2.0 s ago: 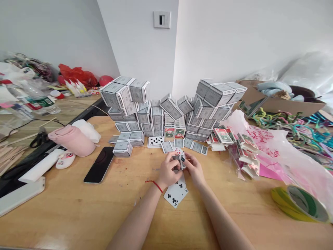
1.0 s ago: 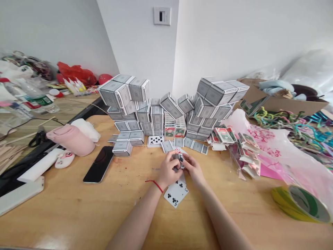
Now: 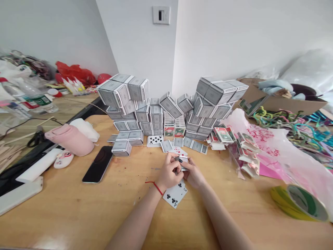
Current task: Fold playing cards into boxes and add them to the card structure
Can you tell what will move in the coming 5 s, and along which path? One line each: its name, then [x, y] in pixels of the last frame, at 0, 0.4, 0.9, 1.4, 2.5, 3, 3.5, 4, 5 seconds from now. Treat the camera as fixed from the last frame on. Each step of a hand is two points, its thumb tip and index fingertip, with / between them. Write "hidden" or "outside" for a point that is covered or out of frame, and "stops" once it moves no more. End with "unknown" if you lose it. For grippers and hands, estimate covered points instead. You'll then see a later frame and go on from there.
left hand: [178, 172]/[178, 174] [181, 171]/[180, 173] [178, 159]/[181, 159] [179, 161]/[178, 153] [181, 168]/[181, 153] [177, 166]/[180, 153] stops
right hand: [182, 162]/[184, 159] [184, 160]/[191, 155] [180, 167]/[189, 152] [183, 162]/[186, 152] [185, 159]/[182, 152] [184, 158]/[185, 169] [183, 160]/[184, 169] stops

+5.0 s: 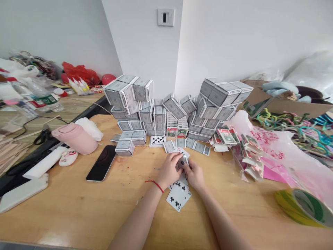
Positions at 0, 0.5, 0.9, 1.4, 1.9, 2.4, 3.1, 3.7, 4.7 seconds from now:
folded grey-backed card piece: [183, 162] [183, 167] [182, 168] [182, 169] [182, 168] [183, 169] [184, 166] [189, 152] [195, 152]
left hand: [180, 168]/[185, 155] [181, 162]/[182, 162] [180, 160]/[180, 166] [180, 162]/[180, 167] [181, 160]/[178, 168] [181, 162]/[176, 172] [181, 160]/[179, 172] [176, 159]/[176, 157] [176, 163]/[173, 154]
right hand: [184, 163]/[185, 169] [186, 162]/[183, 167] [186, 162]/[187, 172] [185, 162]/[183, 169] [186, 163]/[184, 170] [186, 162]/[185, 172] [188, 161]/[186, 165] [191, 158]/[196, 151] [188, 162]/[187, 156]

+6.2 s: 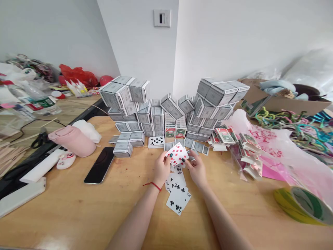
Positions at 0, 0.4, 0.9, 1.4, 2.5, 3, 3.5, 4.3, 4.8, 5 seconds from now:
pair of red diamond playing cards: [177, 153] [179, 153] [180, 156] [179, 158] [180, 160] [180, 160] [181, 160] [180, 162] stops
left hand: [170, 157]/[171, 156] [171, 156]/[169, 158] [177, 159]/[175, 157] [173, 158]/[173, 158] [174, 159]/[175, 159] [172, 157]/[174, 159] [173, 160]/[176, 159] [177, 162]/[179, 161] [176, 162]/[176, 163] [176, 162]/[173, 164]
right hand: [186, 160]/[189, 152] [189, 158]/[188, 159] [187, 159]/[186, 160] [186, 160]/[183, 162] [186, 160]/[186, 166] stops

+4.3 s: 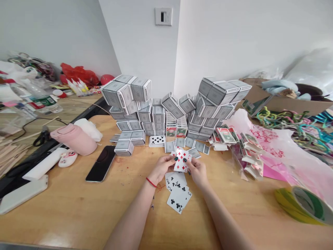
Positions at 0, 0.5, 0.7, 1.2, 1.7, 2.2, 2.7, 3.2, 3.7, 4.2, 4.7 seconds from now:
left hand: [178, 161]/[179, 160] [177, 161]/[177, 162] [177, 160]/[173, 163] [174, 156]/[172, 167] [172, 156]/[172, 164] [178, 163]/[178, 166] [177, 164]/[178, 166] [179, 164]/[180, 168] [175, 161]/[176, 167] [172, 158]/[172, 167] [177, 159]/[179, 166]
right hand: [186, 160]/[188, 168] [185, 160]/[187, 168] [184, 161]/[186, 167] [181, 163]/[181, 166] [182, 163]/[179, 165] [182, 165]/[182, 170] [185, 163]/[182, 161] [186, 161]/[183, 164] [182, 164]/[180, 167] [185, 160]/[181, 162] [185, 161]/[186, 163]

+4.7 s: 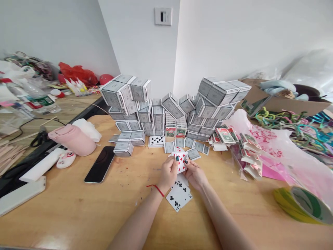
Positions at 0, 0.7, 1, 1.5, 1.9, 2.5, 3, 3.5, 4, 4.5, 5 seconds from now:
pair of red diamond playing cards: [180, 162] [173, 164] [175, 162] [179, 164] [179, 165] [179, 167] [180, 165] [180, 165] [179, 166] stops
left hand: [177, 160]/[180, 167] [178, 159]/[178, 159] [176, 156]/[177, 156] [174, 158]/[176, 154] [174, 159]/[175, 159] [174, 160]/[174, 162] [173, 161]/[176, 159] [173, 161]/[176, 158] [174, 161]/[176, 158] [175, 161]/[176, 160] [174, 162]/[177, 162]
right hand: [186, 162]/[186, 164] [178, 169]/[180, 171] [181, 166]/[180, 165] [185, 161]/[184, 159] stops

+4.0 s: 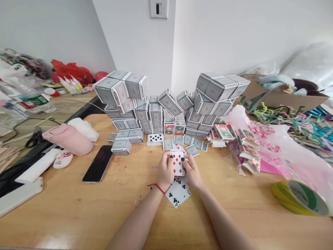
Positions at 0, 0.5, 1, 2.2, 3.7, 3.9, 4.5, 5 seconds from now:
right hand: [183, 160]/[183, 160] [184, 159]/[183, 157] [184, 160]/[182, 158] [183, 160]/[185, 163] [178, 162]/[177, 165] [176, 160]/[176, 163] [173, 161]/[174, 163] [176, 159]/[174, 161]

